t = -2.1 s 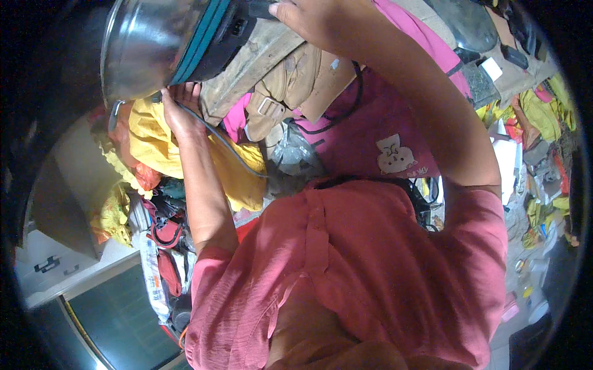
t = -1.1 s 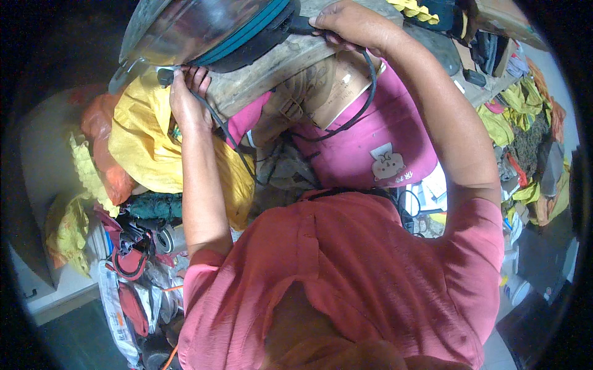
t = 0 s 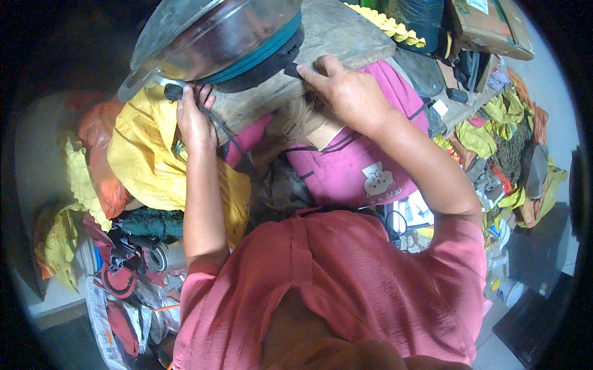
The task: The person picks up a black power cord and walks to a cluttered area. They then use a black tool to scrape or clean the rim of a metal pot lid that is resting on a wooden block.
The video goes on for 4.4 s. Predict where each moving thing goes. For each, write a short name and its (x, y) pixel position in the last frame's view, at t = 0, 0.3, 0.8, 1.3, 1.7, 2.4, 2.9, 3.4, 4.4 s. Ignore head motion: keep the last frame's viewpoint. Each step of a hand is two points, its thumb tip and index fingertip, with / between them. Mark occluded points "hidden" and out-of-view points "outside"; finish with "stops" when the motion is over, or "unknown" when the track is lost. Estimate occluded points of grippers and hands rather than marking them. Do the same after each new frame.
black power cord: (293, 70) (295, 69) (300, 55) (299, 55) (300, 53) (304, 49) (304, 51) (334, 52) (239, 149)
left hand: (186, 88)/(195, 82) (186, 88)/(196, 81) (186, 88)/(196, 82) (186, 90)/(195, 83) (187, 89)/(195, 83) (198, 94)/(203, 85) (195, 88)/(203, 83) (193, 92)/(202, 83) (183, 84)/(190, 79)
right hand: (324, 87)/(306, 71) (317, 80)/(305, 68) (322, 72)/(311, 59) (317, 68)/(306, 57) (311, 61)/(308, 48) (305, 56)/(314, 46) (302, 58)/(315, 50) (333, 59)/(333, 45) (322, 54)/(327, 50)

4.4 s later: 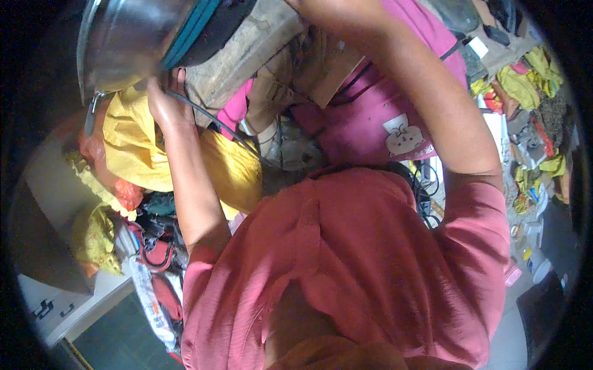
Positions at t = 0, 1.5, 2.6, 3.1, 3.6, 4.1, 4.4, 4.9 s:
black power cord: (222, 126) (261, 4) outside (397, 14) outside outside outside outside
left hand: (151, 74)/(161, 63) (153, 79)/(162, 68) (147, 89)/(157, 78) (150, 112)/(158, 100) (143, 89)/(147, 77) (147, 86)/(155, 75) (152, 82)/(162, 70) (156, 77)/(164, 70)
right hand: outside (283, 5)/outside outside (381, 4)/outside outside outside outside outside

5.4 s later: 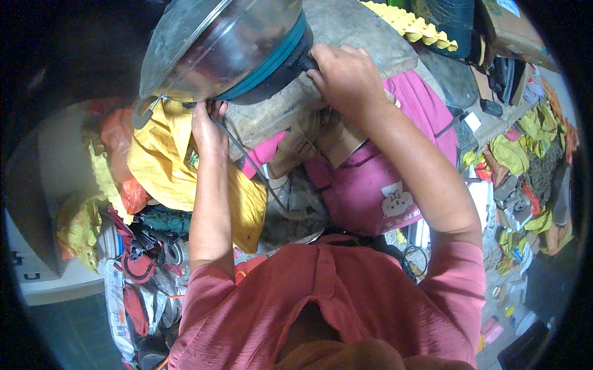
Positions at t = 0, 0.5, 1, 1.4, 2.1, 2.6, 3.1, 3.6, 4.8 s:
black power cord: (307, 63) (314, 61) (311, 61) (309, 62) (307, 59) (385, 121) (383, 123) (340, 54) (303, 60)
right hand: (322, 65)/(324, 65) (315, 65)/(324, 56) (317, 63)/(323, 59) (326, 64)/(326, 61) (319, 71)/(319, 67) (349, 47)/(352, 47) (344, 59)/(343, 57) (366, 59)/(347, 51) (320, 56)/(328, 54)

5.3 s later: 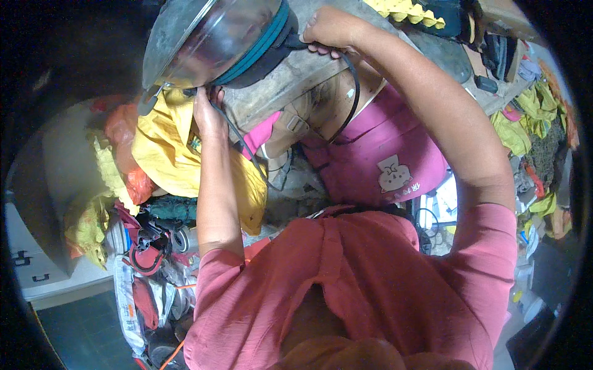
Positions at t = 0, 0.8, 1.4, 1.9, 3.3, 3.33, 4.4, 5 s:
black power cord: (296, 43) (302, 41) (303, 42) (312, 41) (292, 40) (292, 40) (294, 31) (298, 38)
right hand: (303, 38)/(308, 47) (305, 36)/(308, 44) (308, 36)/(309, 40) (332, 52)/(330, 39) (309, 44)/(313, 44) (308, 44)/(313, 44) (294, 35)/(306, 33) (302, 44)/(305, 32)

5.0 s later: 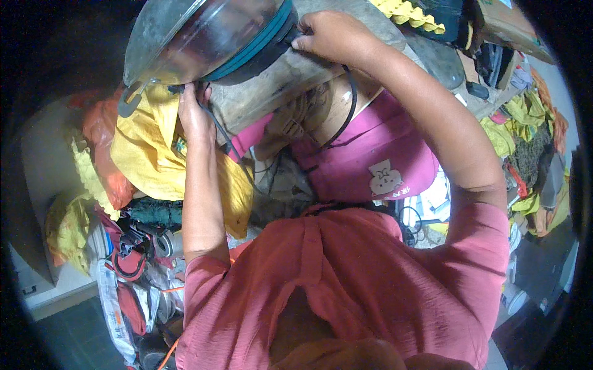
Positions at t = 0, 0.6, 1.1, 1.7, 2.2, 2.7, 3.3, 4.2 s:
black power cord: (296, 35) (307, 26) (299, 42) (301, 31) (313, 15) (303, 54) (312, 54) (298, 42)
left hand: (187, 83)/(193, 77) (185, 84)/(191, 76) (184, 86)/(192, 78) (186, 82)/(192, 75) (273, 152)/(286, 171) (296, 70)/(303, 70) (315, 61)/(304, 42) (217, 89)/(196, 84)
right hand: (301, 41)/(305, 29) (325, 33)/(332, 30) (325, 53)/(327, 48) (317, 37)/(327, 37) (333, 23)/(338, 16) (325, 69)/(322, 64) (323, 64)/(328, 52) (322, 45)/(326, 47)

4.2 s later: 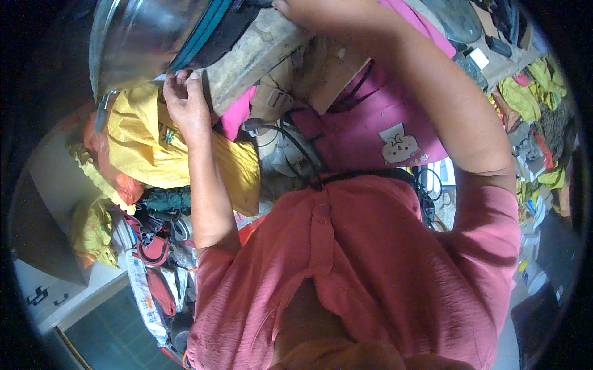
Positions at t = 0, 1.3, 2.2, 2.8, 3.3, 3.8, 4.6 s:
black power cord: (266, 4) (259, 1) outside outside outside outside outside
left hand: (194, 73)/(174, 72) (200, 76)/(176, 75) (205, 75)/(181, 68) (208, 70)/(175, 74) (231, 76)/(220, 68) (264, 38)/(245, 13) (262, 35)/(258, 11)
right hand: (294, 1)/(303, 3) outside outside outside outside outside outside

